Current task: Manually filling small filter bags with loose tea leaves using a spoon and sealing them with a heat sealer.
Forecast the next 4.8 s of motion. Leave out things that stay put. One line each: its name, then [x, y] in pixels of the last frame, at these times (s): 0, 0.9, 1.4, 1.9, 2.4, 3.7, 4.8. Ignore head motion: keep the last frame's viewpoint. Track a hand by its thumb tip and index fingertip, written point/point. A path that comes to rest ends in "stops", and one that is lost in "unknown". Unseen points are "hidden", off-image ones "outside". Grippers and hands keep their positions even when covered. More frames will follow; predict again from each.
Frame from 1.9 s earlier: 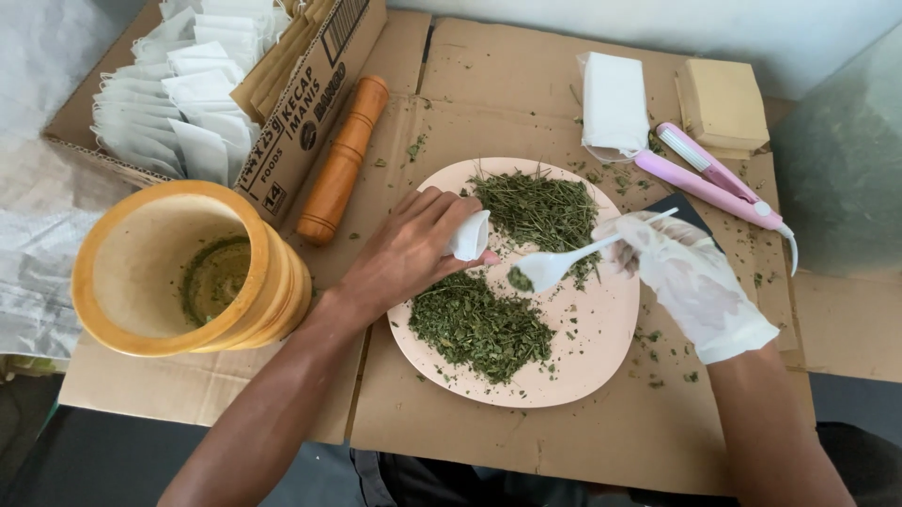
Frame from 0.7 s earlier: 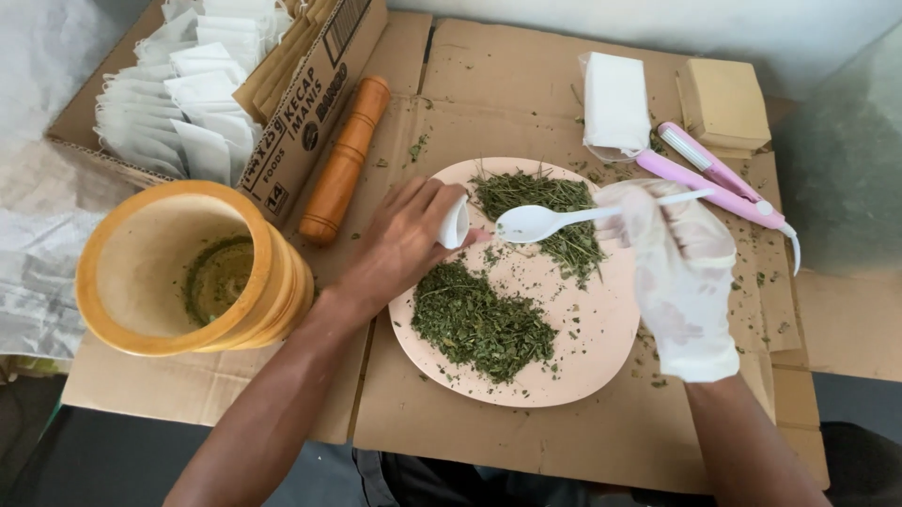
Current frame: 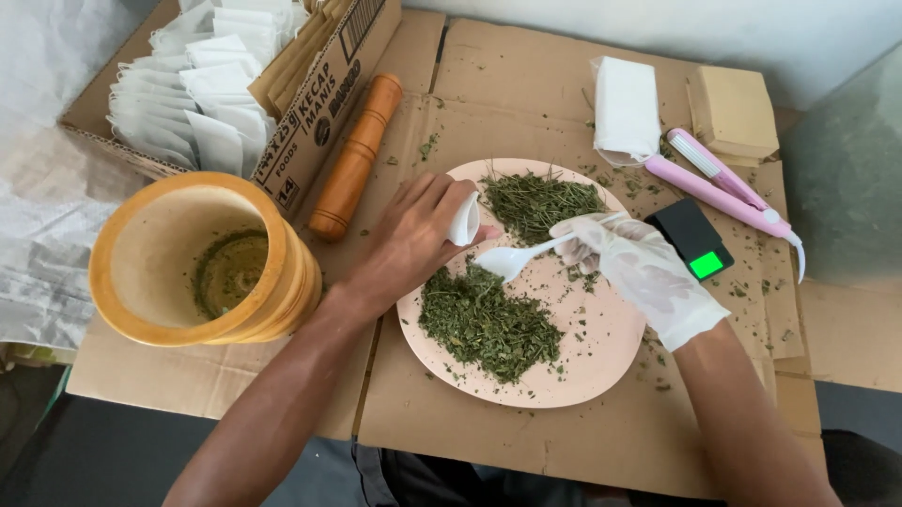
white plastic spoon: [543, 246] [542, 218] [548, 225] [595, 268] [589, 268] hidden [590, 266]
small white filter bag: [465, 220] [477, 239] [474, 234] [476, 234] [473, 237] [471, 246] [470, 237]
left hand: [492, 228]/[474, 190] [494, 250]/[485, 207] [479, 246]/[482, 203] [495, 244]/[484, 206] [497, 249]/[487, 213] [482, 261]/[491, 216] [496, 239]/[484, 212]
right hand: [582, 225]/[559, 235] [564, 210]/[543, 205] [572, 233]/[556, 206] [634, 252]/[609, 254] [620, 248]/[599, 256] [508, 267]/[491, 247] [619, 268]/[609, 253]

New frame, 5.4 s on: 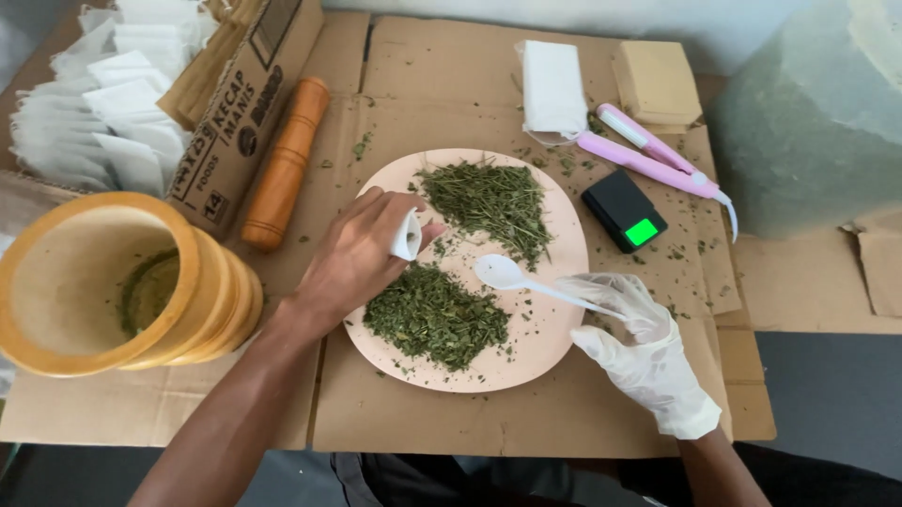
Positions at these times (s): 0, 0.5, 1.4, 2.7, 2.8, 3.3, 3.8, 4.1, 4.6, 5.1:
small white filter bag: [406, 235] [417, 240] [449, 217] [465, 229] [463, 228] [460, 228] [462, 239] [459, 242] [460, 238] [460, 230]
left hand: [437, 228]/[423, 206] [445, 241]/[439, 213] [427, 219]/[436, 216] [444, 238]/[445, 231] [441, 236]/[440, 236] [439, 231]/[435, 242] [442, 241]/[437, 250] [440, 238]/[435, 248] stops
right hand: [559, 339]/[572, 283] [537, 283]/[537, 251] [467, 226]/[465, 195] [459, 254]/[456, 233] [462, 257]/[456, 230] [472, 232]/[476, 226] [477, 236]/[484, 218] [474, 238]/[481, 231] [478, 251]/[471, 221] [471, 266]/[463, 225]

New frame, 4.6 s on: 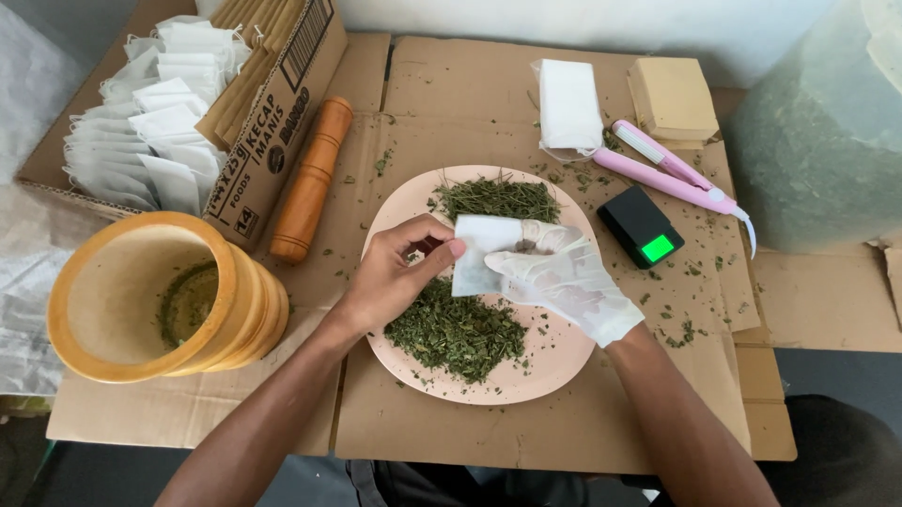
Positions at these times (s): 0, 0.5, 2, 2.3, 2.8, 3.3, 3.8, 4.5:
small white filter bag: [482, 253] [483, 246] [485, 246] [485, 240] [486, 260] [490, 260] [655, 201] [646, 215]
left hand: [458, 247]/[458, 259] [458, 246]/[456, 257] [463, 254]/[465, 252] [465, 254]/[466, 255] [468, 265]/[464, 275] [472, 267]/[468, 278] [458, 244]/[462, 244] [451, 244]/[460, 219]
right hand: [499, 266]/[492, 237] [493, 281]/[485, 241] [493, 274]/[490, 258] [493, 269]/[489, 262] [510, 254]/[508, 235] [507, 241]/[497, 221] [676, 168]/[684, 156] [681, 193]/[708, 193]

